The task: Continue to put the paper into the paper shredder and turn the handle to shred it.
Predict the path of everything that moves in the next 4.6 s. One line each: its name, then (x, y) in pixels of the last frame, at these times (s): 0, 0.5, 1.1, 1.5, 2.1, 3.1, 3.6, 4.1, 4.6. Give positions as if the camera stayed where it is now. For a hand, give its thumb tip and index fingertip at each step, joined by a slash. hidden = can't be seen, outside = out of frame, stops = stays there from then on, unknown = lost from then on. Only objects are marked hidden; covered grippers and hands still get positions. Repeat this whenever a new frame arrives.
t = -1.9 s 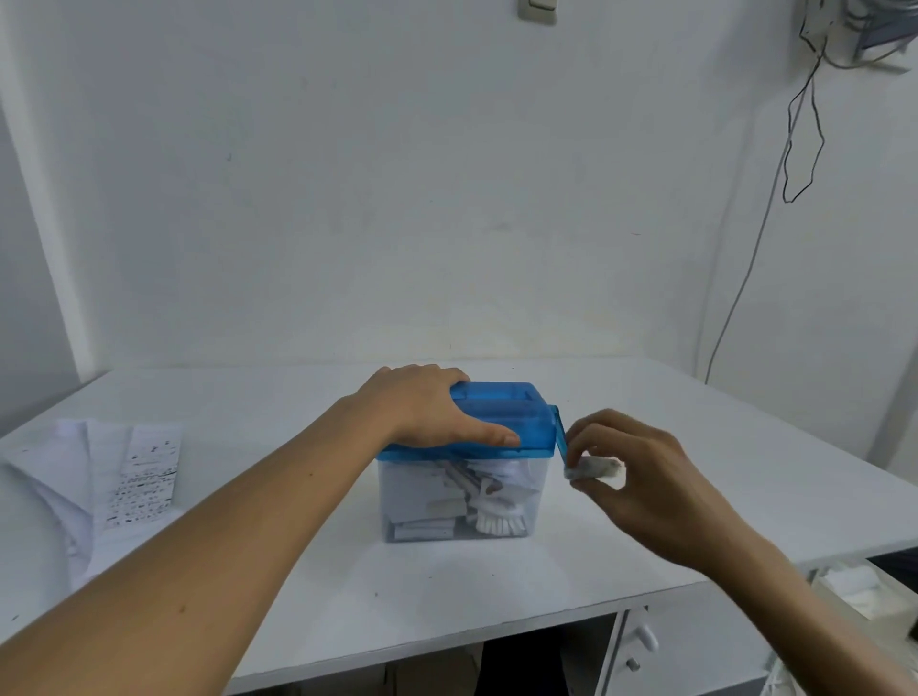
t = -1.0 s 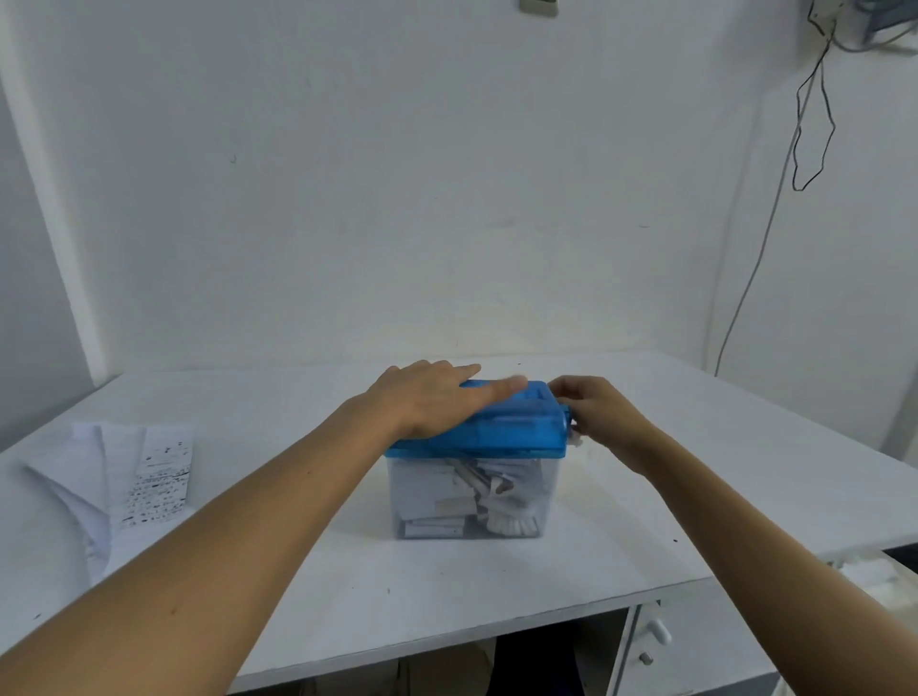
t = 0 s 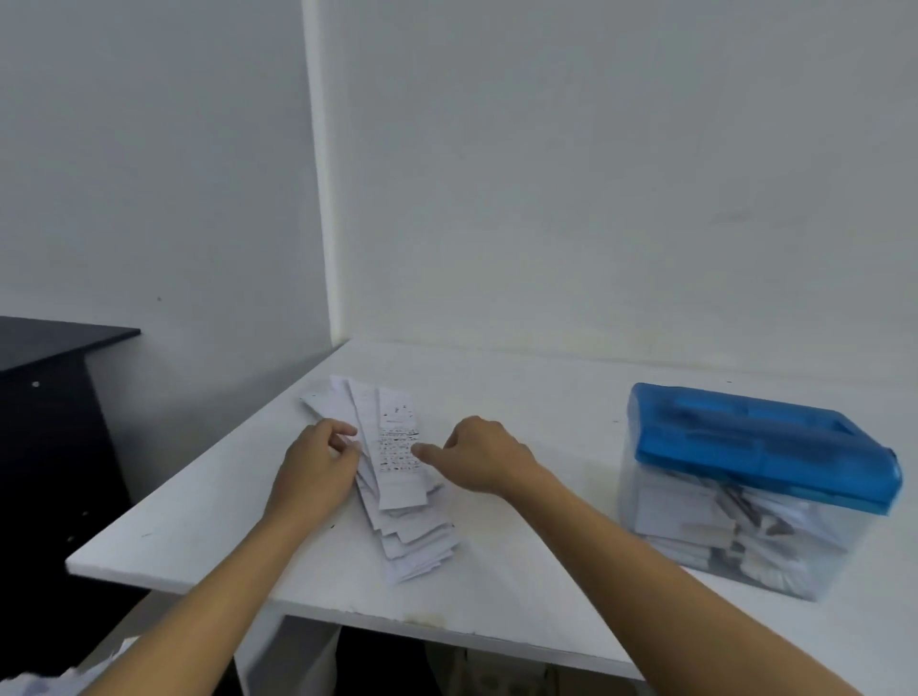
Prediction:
paper strip with dark markings: (399, 446) (390, 425) (383, 427) (391, 415) (479, 332) (708, 353) (710, 372) (703, 374) (700, 378)
left hand: (351, 447)/(356, 438) (358, 450)/(364, 448) (383, 432)/(370, 458) (369, 414)/(350, 449) (479, 327)/(500, 335) (705, 371)/(720, 345) (690, 394)/(697, 384) (693, 394)/(711, 386) (688, 392)/(708, 382)
right hand: (411, 445)/(461, 460) (412, 451)/(421, 458) (401, 440)/(415, 457) (411, 416)/(418, 440) (489, 302)/(496, 319) (724, 388)/(720, 401) (734, 394)/(732, 408) (797, 365)/(794, 343) (851, 542)/(849, 449)

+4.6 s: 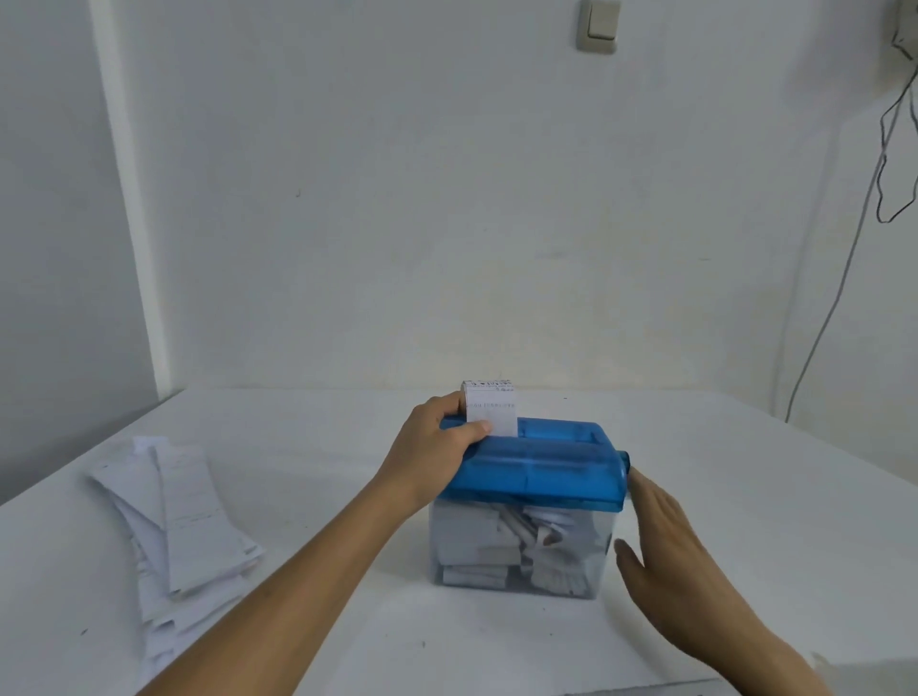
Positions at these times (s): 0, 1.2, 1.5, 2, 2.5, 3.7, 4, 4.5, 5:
blue shredder crank with white grip: (627, 471) (628, 415) (627, 468) (648, 510) (624, 421) (620, 429) (630, 478) (656, 473) (618, 429)
paper strip with dark markings: (491, 403) (492, 416) (492, 418) (494, 413) (490, 414) (498, 360) (498, 367) (494, 380) (489, 385)
left hand: (483, 417)/(498, 406) (530, 435)/(493, 418) (534, 448)/(500, 414) (537, 450)/(503, 421) (537, 453)/(506, 420) stops
right hand: (617, 536)/(609, 454) (625, 388)/(628, 394) (606, 440)/(601, 462) (644, 529)/(665, 560) (620, 381)/(617, 392) (623, 394)/(628, 395) (619, 479)/(610, 501) (648, 476)/(660, 502) (636, 406)/(623, 416)

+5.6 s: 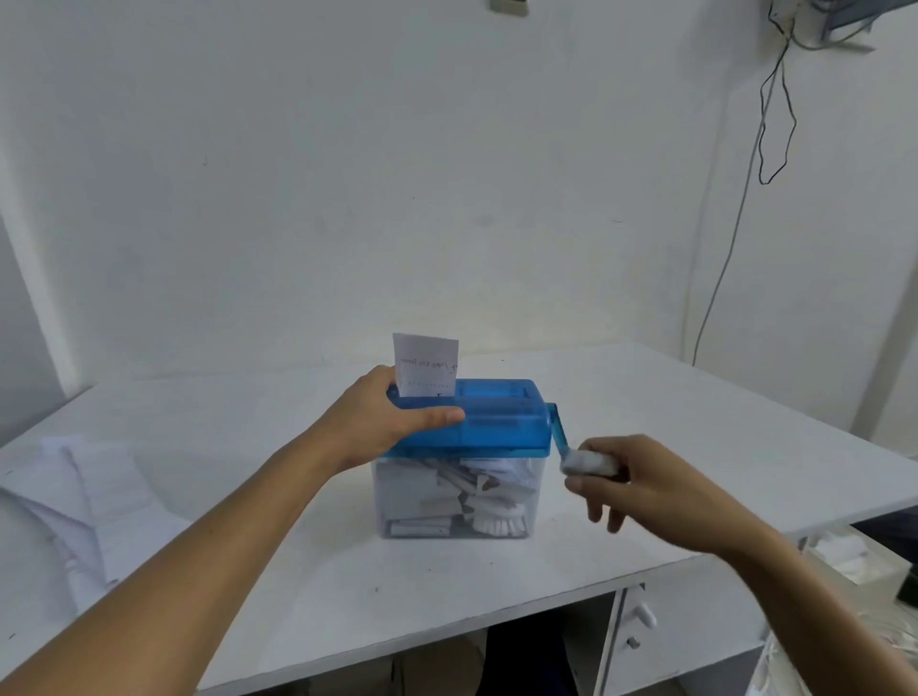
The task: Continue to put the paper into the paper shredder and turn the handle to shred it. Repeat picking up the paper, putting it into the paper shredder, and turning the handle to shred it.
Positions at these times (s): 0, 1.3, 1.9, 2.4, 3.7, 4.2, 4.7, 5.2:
blue shredder crank with white grip: (564, 449) (564, 454) (547, 366) (549, 451) (550, 465) stops
paper strip with dark markings: (426, 366) (427, 389) hidden hidden hidden hidden hidden hidden
paper strip with faint writing: (122, 507) (122, 507) (122, 507) (122, 507) (122, 507) (118, 505) (109, 479) (130, 514)
left hand: (467, 406)/(426, 370) (459, 408)/(433, 370) (461, 409)/(434, 371) (463, 409)/(429, 374) (78, 497)/(107, 474) (99, 521)/(99, 514) (95, 516)/(97, 501) (107, 494)/(117, 530)
right hand: (565, 477)/(570, 489) (566, 469)/(586, 444) (552, 327)/(556, 339) (551, 430)/(552, 476) (223, 445)/(216, 439) (129, 518)/(172, 502) (159, 491)/(174, 503) (163, 482)/(171, 520)

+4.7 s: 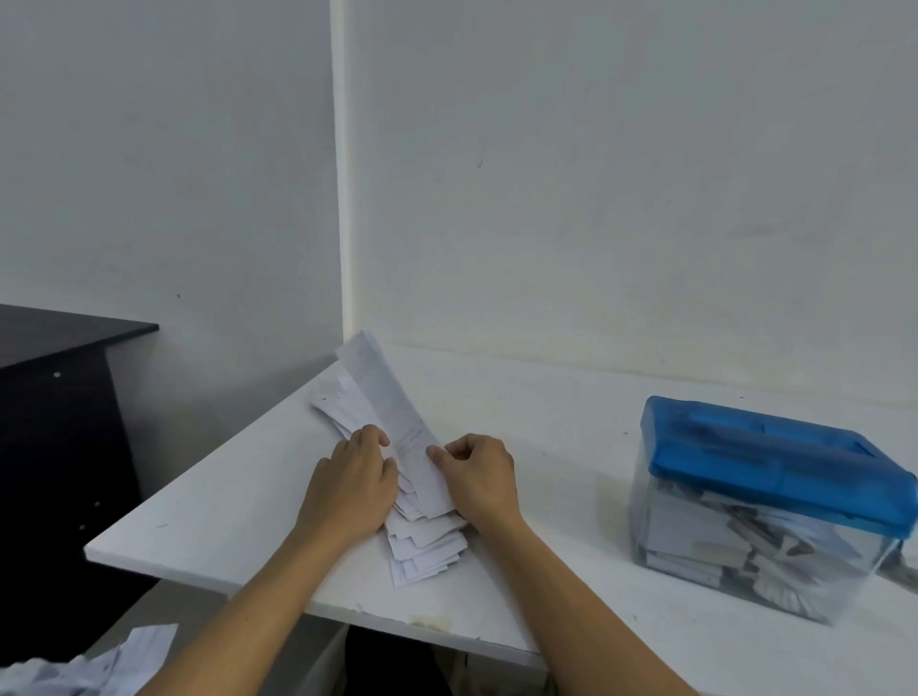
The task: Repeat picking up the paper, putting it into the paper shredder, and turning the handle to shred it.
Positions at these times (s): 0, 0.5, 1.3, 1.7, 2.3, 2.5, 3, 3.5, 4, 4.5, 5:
blue shredder crank with white grip: (894, 560) (894, 560) (894, 560) (894, 560) (894, 560) (894, 560) (894, 560) (894, 560) (894, 560) (894, 560) outside
paper strip with faint writing: (400, 425) (410, 458) (446, 441) (477, 391) (658, 291) (728, 308) (741, 356) (732, 373) (731, 376) (729, 395) (733, 397)
left hand: (385, 451)/(385, 439) (400, 437)/(397, 467) (387, 437)/(365, 442) (459, 385)/(454, 421) (656, 314)/(670, 281) (726, 313)/(727, 278) (727, 393)/(729, 349) (727, 399)/(718, 359) (725, 405)/(724, 384) (720, 408)/(725, 401) (721, 412)/(713, 413)
right hand: (431, 446)/(440, 459) (436, 439)/(441, 474) (464, 425)/(459, 426) (490, 379)/(483, 374) (680, 293)/(652, 297) (721, 324)/(725, 275) (755, 385)/(762, 313) (749, 396)/(747, 348) (749, 407)/(746, 362) outside outside

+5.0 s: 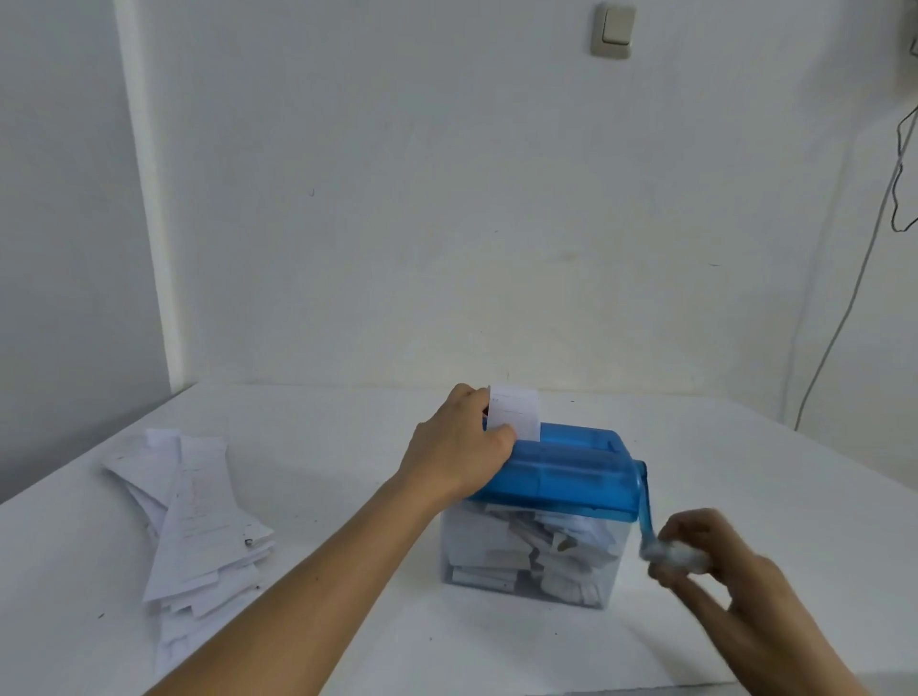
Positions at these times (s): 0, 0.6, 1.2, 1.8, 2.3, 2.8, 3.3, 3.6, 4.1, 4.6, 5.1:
blue shredder crank with white grip: (648, 534) (639, 424) (645, 540) (644, 424) (641, 487) (666, 477) (647, 453) (645, 475) (643, 538) (661, 434) (647, 482)
paper strip with faint writing: (515, 409) (515, 413) (514, 415) (513, 409) (511, 406) (517, 396) (515, 364) (511, 367) (507, 369) (509, 381) (508, 389)
left hand: (507, 423)/(501, 425) (521, 426)/(513, 423) (580, 448)/(509, 430) (577, 451)/(514, 414) (575, 449)/(499, 395) (579, 455)/(499, 396) (580, 453)/(501, 396) (578, 452)/(501, 398) (574, 448)/(498, 388) stops
right hand: (657, 580)/(663, 554) (642, 394)/(650, 401) (642, 536)/(655, 571) (657, 369)/(661, 398) (630, 481)/(616, 535) (669, 430)/(662, 481) (660, 399)/(639, 410) (643, 459)/(606, 462) (646, 570)/(653, 541) (679, 405)/(685, 399) (645, 498)/(626, 521)

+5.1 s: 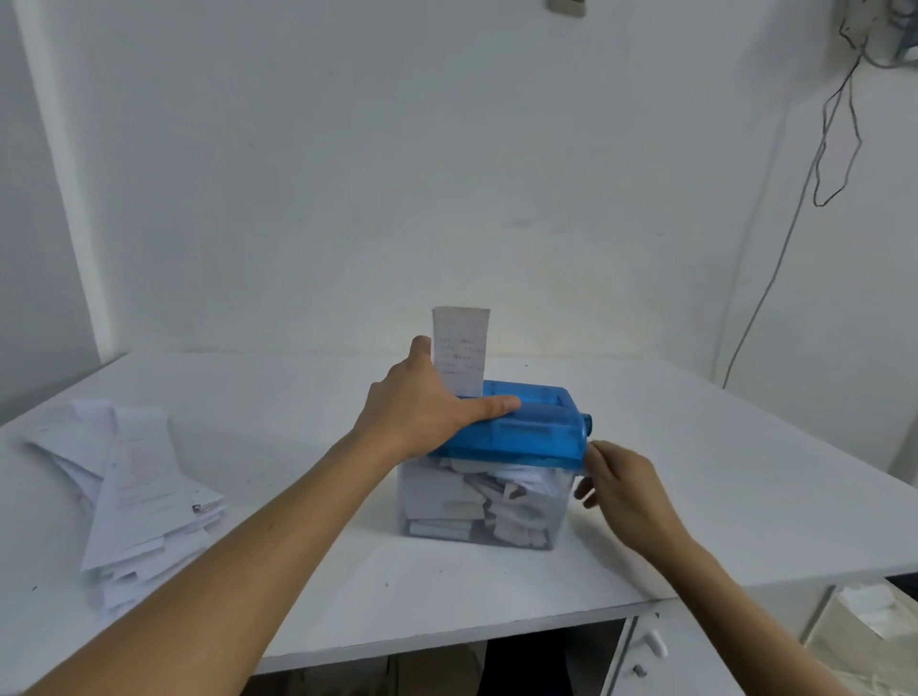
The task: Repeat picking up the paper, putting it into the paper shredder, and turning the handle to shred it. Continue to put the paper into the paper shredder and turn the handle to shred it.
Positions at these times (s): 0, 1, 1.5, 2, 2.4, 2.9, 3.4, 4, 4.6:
blue shredder crank with white grip: (588, 433) (580, 387) (583, 476) (599, 386) (584, 379) (580, 472) (601, 439) (584, 424) (584, 427)
paper strip with faint writing: (460, 350) (458, 372) (460, 382) (463, 393) hidden hidden hidden hidden hidden
left hand: (524, 400)/(445, 352) (520, 404)/(447, 357) (519, 400)/(449, 358) (524, 406)/(454, 361) (521, 427)/(461, 365) (516, 435)/(466, 376) (517, 435)/(468, 380) (518, 432)/(465, 380) (462, 332)/(465, 356)
right hand: (586, 447)/(569, 469) (602, 385)/(584, 366) (567, 506)/(593, 514) (595, 375)/(616, 365) (627, 400)/(598, 365) (566, 506)/(578, 510) (615, 469)/(620, 453) (578, 427)/(567, 435) (557, 356)/(539, 364)

